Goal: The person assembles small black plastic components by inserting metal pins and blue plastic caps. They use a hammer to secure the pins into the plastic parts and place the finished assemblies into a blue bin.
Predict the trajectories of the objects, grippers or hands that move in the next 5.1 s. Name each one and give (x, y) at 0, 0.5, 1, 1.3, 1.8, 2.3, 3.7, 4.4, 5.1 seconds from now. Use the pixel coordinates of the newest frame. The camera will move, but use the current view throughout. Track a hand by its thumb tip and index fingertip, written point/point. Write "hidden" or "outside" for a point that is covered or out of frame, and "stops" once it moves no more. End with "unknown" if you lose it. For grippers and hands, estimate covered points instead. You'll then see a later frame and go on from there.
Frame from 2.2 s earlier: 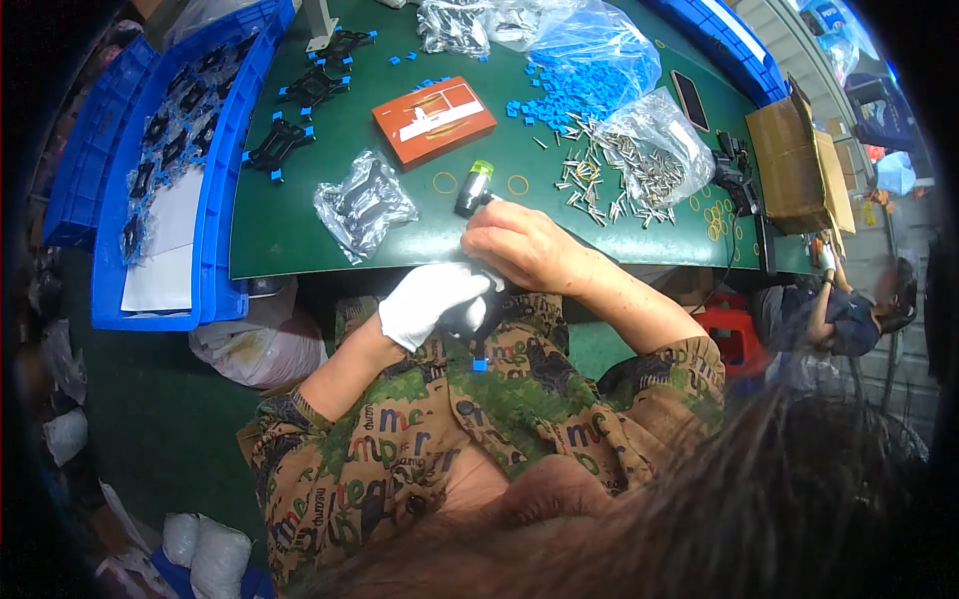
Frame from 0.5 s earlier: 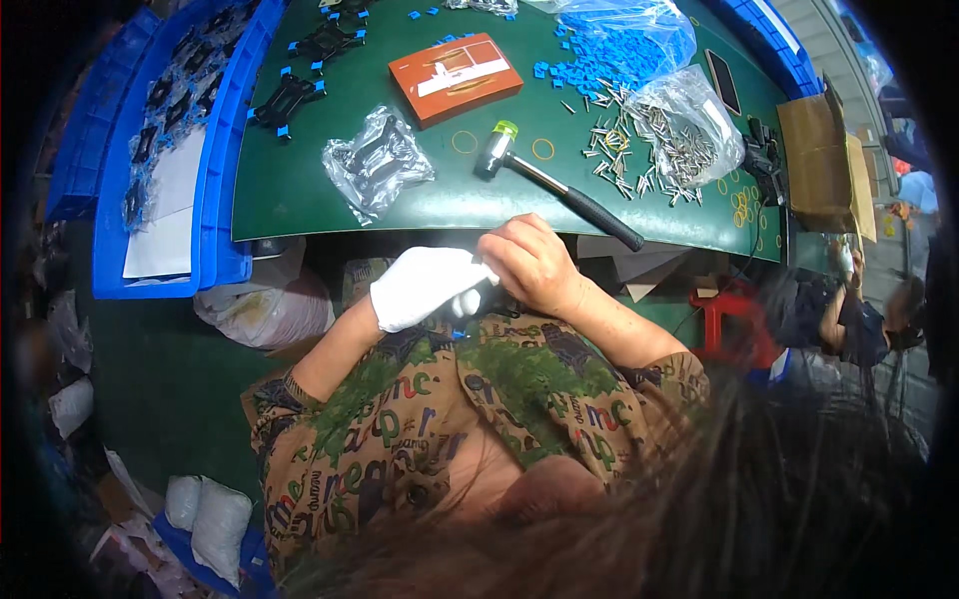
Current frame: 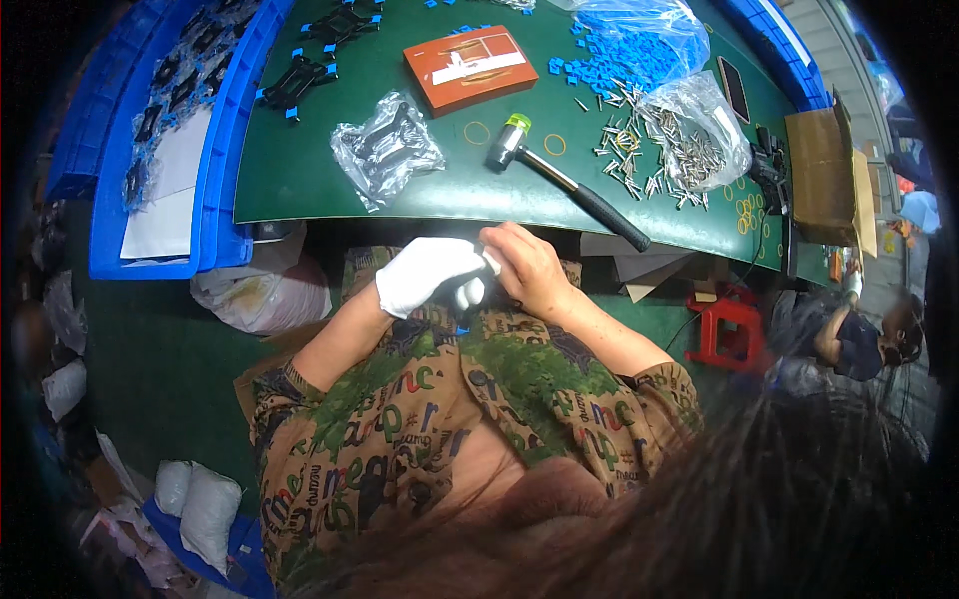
black X-shaped bracket: (474, 297) (477, 300) (473, 309) (464, 283) (460, 283) (463, 283) (484, 297) stops
left hand: (471, 257)/(485, 272) (475, 268)/(483, 282) (479, 279)/(487, 292) (465, 253)/(479, 264) (460, 267)/(478, 261) (472, 253)/(485, 267) (488, 284)/(481, 297) (493, 288)/(484, 297) (490, 292)/(486, 299)
right hand: (491, 255)/(484, 236) (484, 258)/(479, 241) (491, 266)/(485, 255) (588, 132)/(586, 117) (567, 92)/(567, 88) (559, 96)/(564, 88) (503, 265)/(520, 262) (506, 265)/(519, 262) (502, 282)/(525, 279)

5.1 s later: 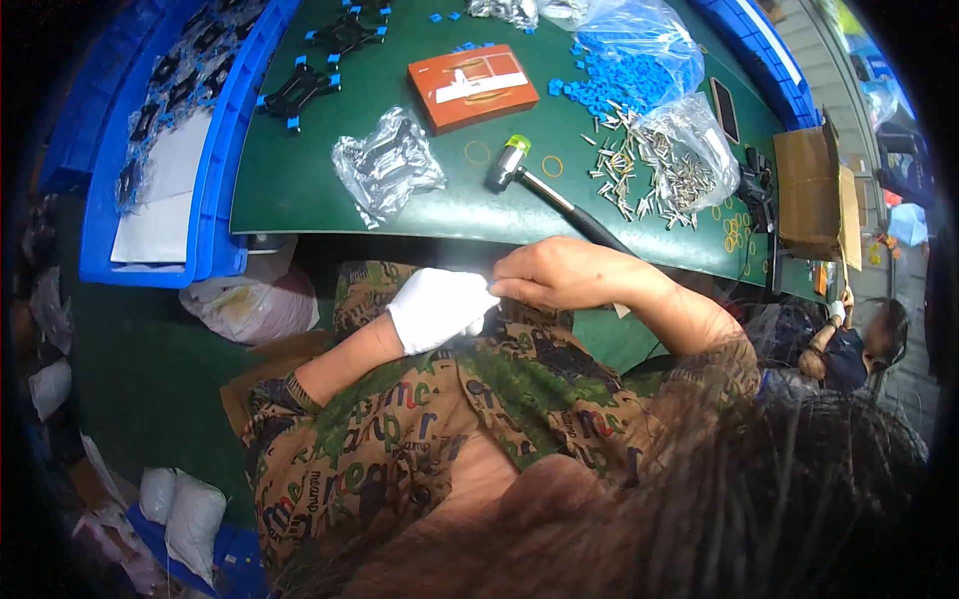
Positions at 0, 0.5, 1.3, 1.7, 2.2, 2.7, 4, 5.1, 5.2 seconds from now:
black X-shaped bracket: (482, 319) (442, 270) (476, 259) (481, 260) (477, 278) (468, 308) stops
small blue plastic cap: hidden (491, 249) (515, 255) (512, 270) (508, 293) (504, 318) (497, 322) stops
small metal pin: hidden hidden hidden (485, 229) hidden hidden (472, 264) stops
left hand: (485, 309)/(481, 315) (418, 269)/(447, 235) (466, 246)/(473, 233) (467, 244)/(469, 234) (469, 254)/(465, 245) (462, 272)/(478, 280) (470, 280)/(466, 291) (465, 295)/(467, 296) (466, 294)/(466, 297)
right hand: (499, 299)/(520, 296) (573, 160)/(571, 145) (526, 218)/(523, 209) (498, 242)/(493, 234) (480, 246)/(477, 228) (484, 257)/(471, 243) (576, 115)/(570, 105) (516, 204)/(513, 192) (499, 248)/(498, 235)

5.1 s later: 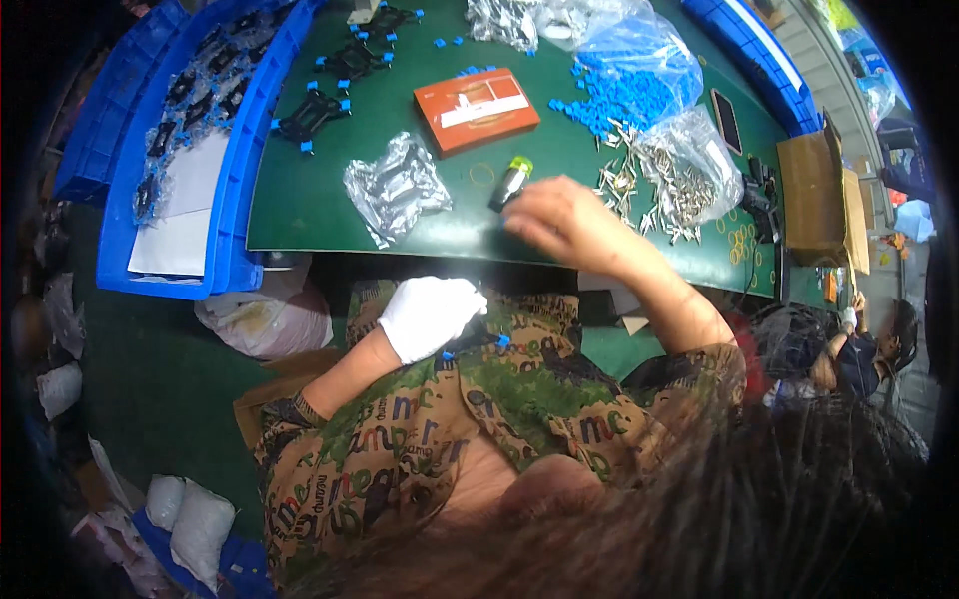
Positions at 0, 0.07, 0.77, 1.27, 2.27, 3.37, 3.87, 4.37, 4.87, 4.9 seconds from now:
hammer with yellow-green tip: (518, 180) (518, 180) (518, 180) (518, 180) (555, 215) (568, 117) (593, 125) (580, 148) (581, 135) (582, 129)
black X-shaped bracket: (472, 329) (473, 330) (473, 333) (475, 344) (462, 138) (499, 89) (474, 92) (456, 72) (494, 83) (494, 83)
small blue plastic cap: hidden (489, 262) (481, 292) hidden hidden hidden hidden hidden hidden hidden
left hand: (472, 313)/(474, 314) (472, 313)/(473, 315) (478, 313)/(465, 319) (481, 326)/(469, 330) (434, 142)/(449, 125) (485, 89)/(483, 78) (478, 88)/(463, 47) (458, 82)/(445, 69) (494, 86)/(472, 78) (494, 85)/(472, 77)
right hand: (517, 224)/(514, 212) (502, 267)/(501, 254) (493, 298)/(496, 291) (493, 311)/(510, 305) (555, 225)/(571, 206) (562, 127)/(564, 104) (585, 134)/(578, 112) (573, 157)/(567, 133) (571, 133)/(567, 112) (574, 124)/(571, 101)

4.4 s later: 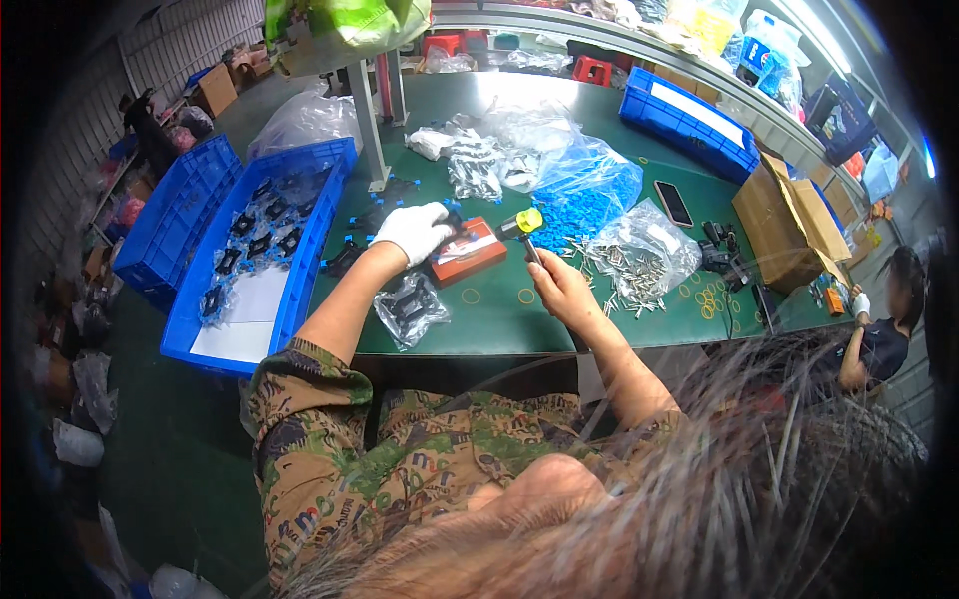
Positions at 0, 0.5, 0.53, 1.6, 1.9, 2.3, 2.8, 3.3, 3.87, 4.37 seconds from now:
hammer with yellow-green tip: (536, 261) (533, 250) (532, 245) (550, 311) (550, 306) (559, 311) stops
black X-shaped bracket: (447, 223) (474, 228) (474, 228) (342, 299) (342, 307) (339, 294) stops
black X-shaped bracket: hidden hidden hidden (411, 307) (411, 307) (411, 307) (413, 308) (448, 366) (409, 309) (421, 329)
small clear plastic bag: hidden hidden hidden (411, 307) (411, 307) (411, 307) (415, 307) (455, 360) (547, 168) (543, 146)
left hand: (449, 231)/(439, 222) (474, 230)/(460, 227) (473, 229)/(459, 226) (339, 292)/(336, 291) (337, 299)/(332, 299) (345, 290)/(337, 275) (391, 353)/(426, 352) (425, 358)/(435, 349) (399, 312)/(412, 309) (419, 326)/(422, 320)
right hand: (532, 268)/(528, 253) (525, 250)/(523, 237) (525, 243)/(523, 228) (543, 321)/(557, 317) (543, 311)/(560, 305) (456, 315)/(457, 302) (444, 298)/(441, 295) (481, 342)/(476, 332) (558, 188)/(562, 183) (549, 153)/(550, 152)

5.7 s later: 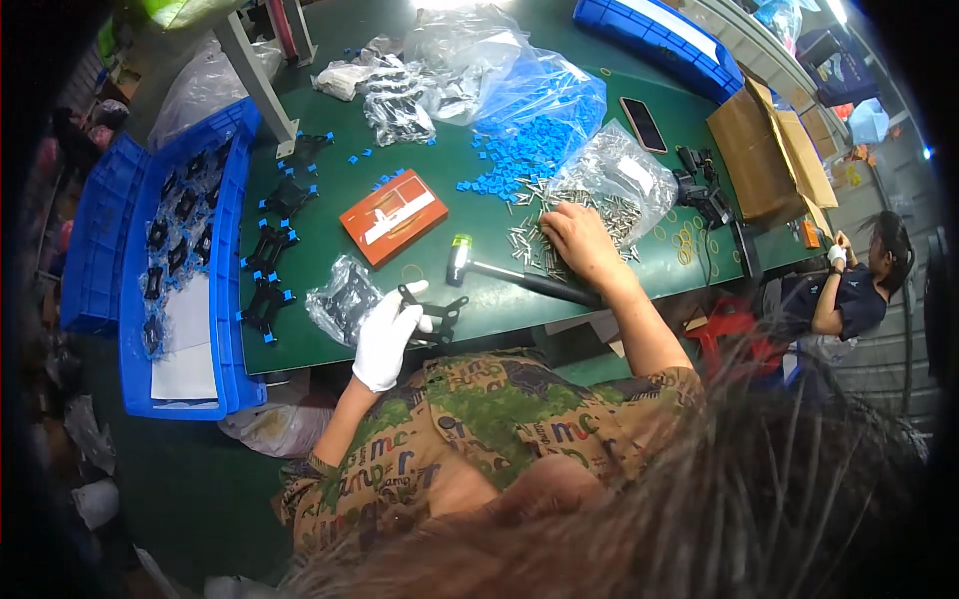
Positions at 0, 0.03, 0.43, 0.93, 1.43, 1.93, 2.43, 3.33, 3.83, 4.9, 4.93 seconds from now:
black X-shaped bracket: (432, 316) (431, 316) (434, 318) (436, 317) (436, 317) (439, 320) (442, 323) (453, 320) (454, 322) (445, 342) (448, 343)
left hand: (413, 310)/(420, 286) (413, 309)/(420, 286) (415, 309)/(423, 287) (416, 309)/(425, 288) (417, 311)/(426, 288) (420, 313)/(429, 292) (423, 317)/(433, 295) (434, 314)/(445, 301) (436, 314)/(447, 301) (438, 321)/(438, 315) (440, 322)/(440, 317)
right hand: (543, 232)/(544, 223) (545, 230)/(546, 222) (517, 262)/(509, 252) (534, 242)/(529, 233) (688, 209)/(703, 198) (527, 250)/(525, 242) (514, 244)/(516, 235) (503, 258)/(495, 251) (492, 257)/(486, 253) (445, 314)/(439, 302) (445, 314)/(438, 302)

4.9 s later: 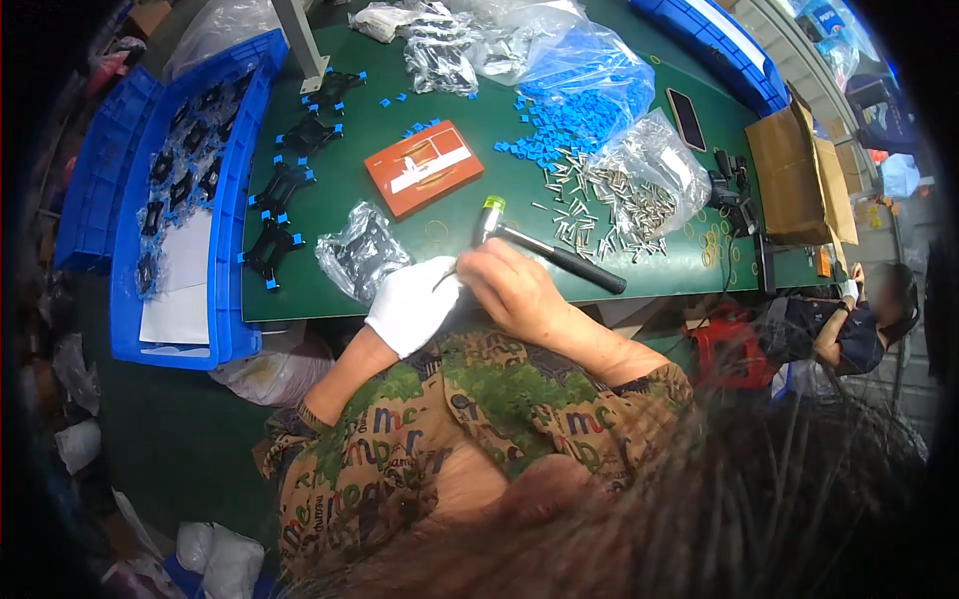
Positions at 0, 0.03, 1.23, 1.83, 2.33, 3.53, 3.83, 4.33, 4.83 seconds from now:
black X-shaped bracket: (462, 307) (465, 308) (468, 321) (462, 315) (461, 315) (466, 320) (468, 339) (471, 340) (473, 347)
small blue plastic cap: hidden hidden hidden hidden hidden hidden (488, 271) (479, 304) (482, 313)
small metal pin: (454, 270) (457, 274) hidden (462, 274) (463, 273) (472, 277) (474, 303) hidden hidden
left hand: (460, 284)/(460, 277) (461, 286)/(461, 280) (463, 300)/(466, 309) (459, 288)/(470, 299) (460, 288)/(471, 296) (466, 306)/(475, 303) (471, 314)/(475, 324) (480, 330)/(470, 328) (482, 332)/(477, 336)
right hand: (471, 279)/(466, 265) (470, 278)/(465, 265) (473, 283)/(463, 275) (533, 186)/(529, 175) (509, 160)/(503, 150) (507, 188)/(524, 185) (499, 277)/(503, 270) (490, 308)/(495, 304) (492, 320)/(496, 314)

